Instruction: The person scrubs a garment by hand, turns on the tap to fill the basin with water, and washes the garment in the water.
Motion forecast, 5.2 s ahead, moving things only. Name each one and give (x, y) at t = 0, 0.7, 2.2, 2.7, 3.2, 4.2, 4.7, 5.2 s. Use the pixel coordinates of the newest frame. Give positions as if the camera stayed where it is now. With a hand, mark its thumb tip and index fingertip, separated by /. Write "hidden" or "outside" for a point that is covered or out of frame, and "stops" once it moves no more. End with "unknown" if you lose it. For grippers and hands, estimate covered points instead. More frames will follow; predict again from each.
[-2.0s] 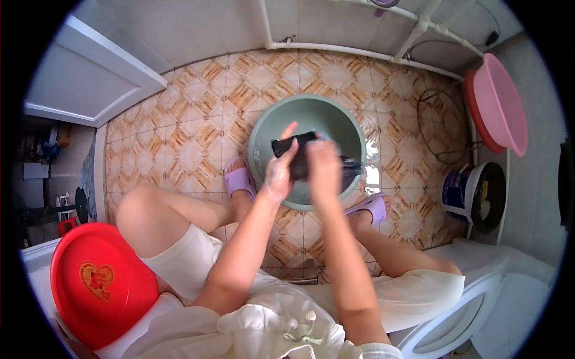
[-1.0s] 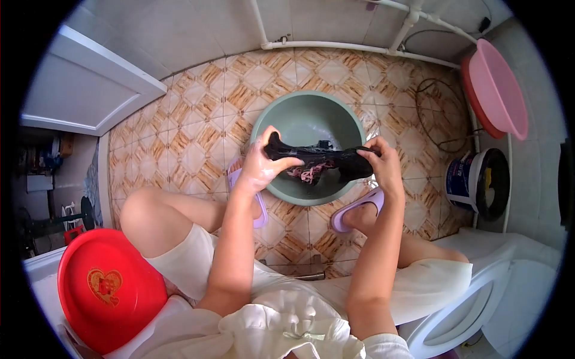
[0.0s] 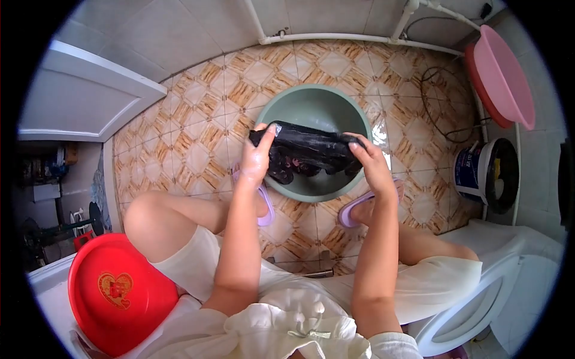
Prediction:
black garment with pink print: (307, 151) (314, 152) (312, 152) (316, 161) (306, 171) (314, 155) (314, 152) (309, 160)
left hand: (272, 127)/(278, 134) (288, 155)/(300, 154) (294, 142)/(297, 136) (284, 154)/(295, 157) (299, 156)/(310, 158) (290, 159)/(311, 159) (295, 163)/(305, 157) (297, 165)/(309, 160)
right hand: (344, 149)/(343, 142) (281, 154)/(290, 158) (341, 112)/(332, 116) (277, 155)/(282, 160) (301, 145)/(307, 151) (268, 174)/(279, 173) (292, 159)/(294, 161) (322, 144)/(320, 151)

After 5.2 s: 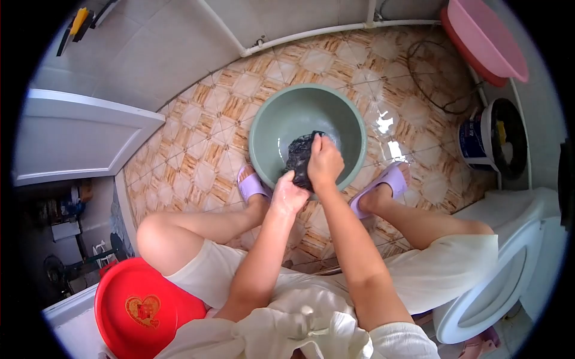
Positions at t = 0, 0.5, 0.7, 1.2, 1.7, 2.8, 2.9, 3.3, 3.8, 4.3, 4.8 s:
black garment with pink print: (302, 159) (307, 152) (297, 159) (300, 152) (288, 162) (283, 162) (294, 165) (285, 152) (296, 155) (306, 159) (308, 159)
left hand: (292, 165)/(303, 159) (280, 163)/(299, 157) (287, 163)/(299, 157) (284, 157)/(297, 152) (287, 162)/(297, 157) (289, 168)/(295, 160) (290, 167)/(295, 153) (255, 146)/(292, 140) (287, 156)/(295, 149) (281, 158)/(298, 153) (280, 154)/(300, 154)
right hand: (310, 141)/(311, 148) (285, 162)/(292, 159) (303, 145)/(307, 149) (290, 159)/(297, 154) (296, 150)/(300, 152) (292, 159)/(300, 162) (316, 146)/(322, 152) (284, 161)/(296, 147) (280, 157)/(286, 148) (283, 153)/(294, 151) (285, 161)/(292, 166)

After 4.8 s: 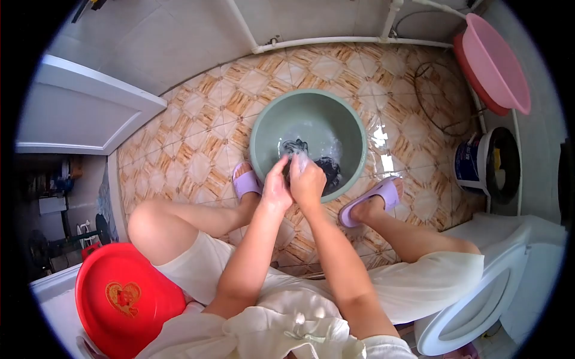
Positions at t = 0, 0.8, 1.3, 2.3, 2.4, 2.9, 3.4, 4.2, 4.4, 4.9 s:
black garment with pink print: (310, 164) (298, 165) (298, 168) (307, 159) (310, 161) (307, 161) (299, 163) (311, 162) (307, 162) (293, 164)
left hand: (283, 156)/(302, 158) (293, 161)/(292, 150) (293, 142)/(304, 145) (291, 157)/(303, 149) (286, 153)/(300, 143) (281, 153)/(300, 143) (292, 159)/(307, 152) (281, 154)/(299, 147) (275, 150)/(297, 146) (288, 167)/(294, 158)
right hand: (288, 163)/(293, 168) (316, 142)/(318, 148) (299, 161)/(299, 143) (300, 156)/(304, 141) (298, 162)/(299, 146) (289, 163)/(294, 142) (300, 155)/(306, 137) (297, 157)/(297, 148) (289, 168)/(291, 159) (298, 146)/(301, 152)

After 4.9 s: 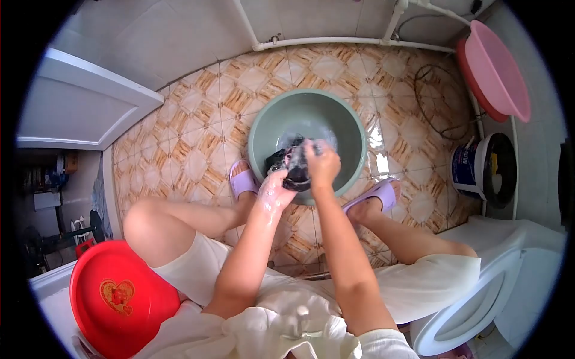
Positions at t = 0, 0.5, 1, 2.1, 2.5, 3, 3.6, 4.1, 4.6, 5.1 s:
black garment with pink print: (293, 164) (296, 164) (304, 162) (306, 164) (310, 164) (312, 165) (304, 171) (298, 172) (312, 168) (297, 164)
left hand: (287, 167)/(293, 158) (294, 162)/(305, 158) (281, 163)/(301, 153) (297, 161)/(304, 152) (286, 157)/(301, 159) (290, 164)/(302, 170) (296, 163)/(298, 156) (286, 155)/(295, 158) (292, 171)/(291, 174) (288, 164)/(299, 168)
right hand: (299, 146)/(301, 152) (296, 157)/(302, 164) (281, 165)/(290, 168) (330, 155)/(331, 156) (290, 168)/(296, 173) (288, 164)/(294, 173) (323, 154)/(326, 155) (264, 181)/(267, 184) (288, 169)/(293, 175) (288, 174)/(292, 174)

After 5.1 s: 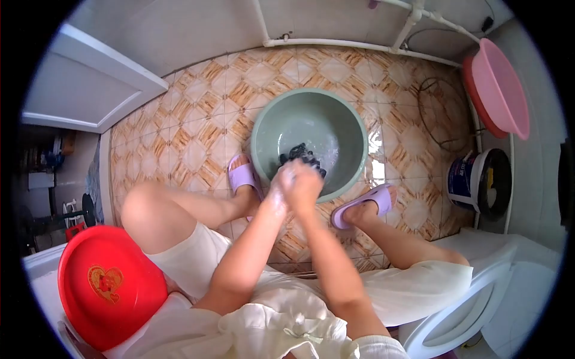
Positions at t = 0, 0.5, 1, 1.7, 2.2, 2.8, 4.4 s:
black garment with pink print: (301, 162) (309, 170) (295, 172) (305, 160) (307, 152) (318, 168) (304, 160)
left hand: (292, 161)/(303, 165) (299, 152)/(310, 155) (284, 162)/(296, 158) (285, 147)/(299, 144) (282, 147)/(280, 143) (299, 168)/(296, 163) (295, 165)/(312, 158)
right hand: (291, 170)/(295, 171) (321, 152)/(320, 154) (289, 167)/(291, 174) (319, 146)/(321, 151) (345, 154)/(352, 149) (349, 161)/(351, 148) (305, 161)/(310, 163)

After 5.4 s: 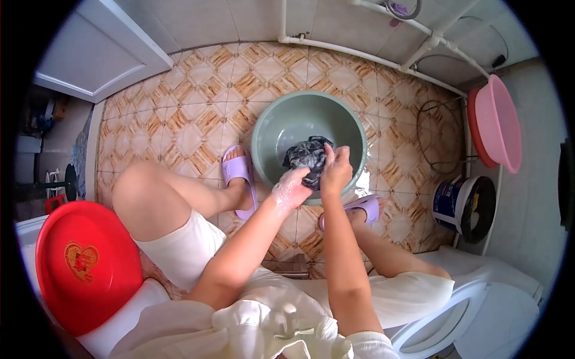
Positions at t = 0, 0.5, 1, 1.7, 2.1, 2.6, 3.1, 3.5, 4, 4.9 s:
black garment with pink print: (308, 160) (304, 161) (301, 166) (304, 168) (306, 163) (306, 163) (314, 165) (304, 165) (304, 168) (295, 157)
left hand: (306, 165)/(315, 159) (294, 161)/(308, 160) (303, 166)/(312, 165) (281, 161)/(290, 165) (292, 154)/(309, 154) (299, 167)/(313, 162) (298, 145)/(315, 152) (300, 162)/(307, 158) (299, 162)/(306, 157) (300, 152)/(298, 141)
right hand: (329, 147)/(332, 155) (276, 180)/(283, 182) (307, 161)/(317, 161) (278, 173)/(285, 175) (295, 162)/(301, 162) (276, 174)/(284, 168) (309, 164)/(320, 158) (316, 153)/(325, 151) (318, 148)/(318, 141) (294, 173)/(301, 164)

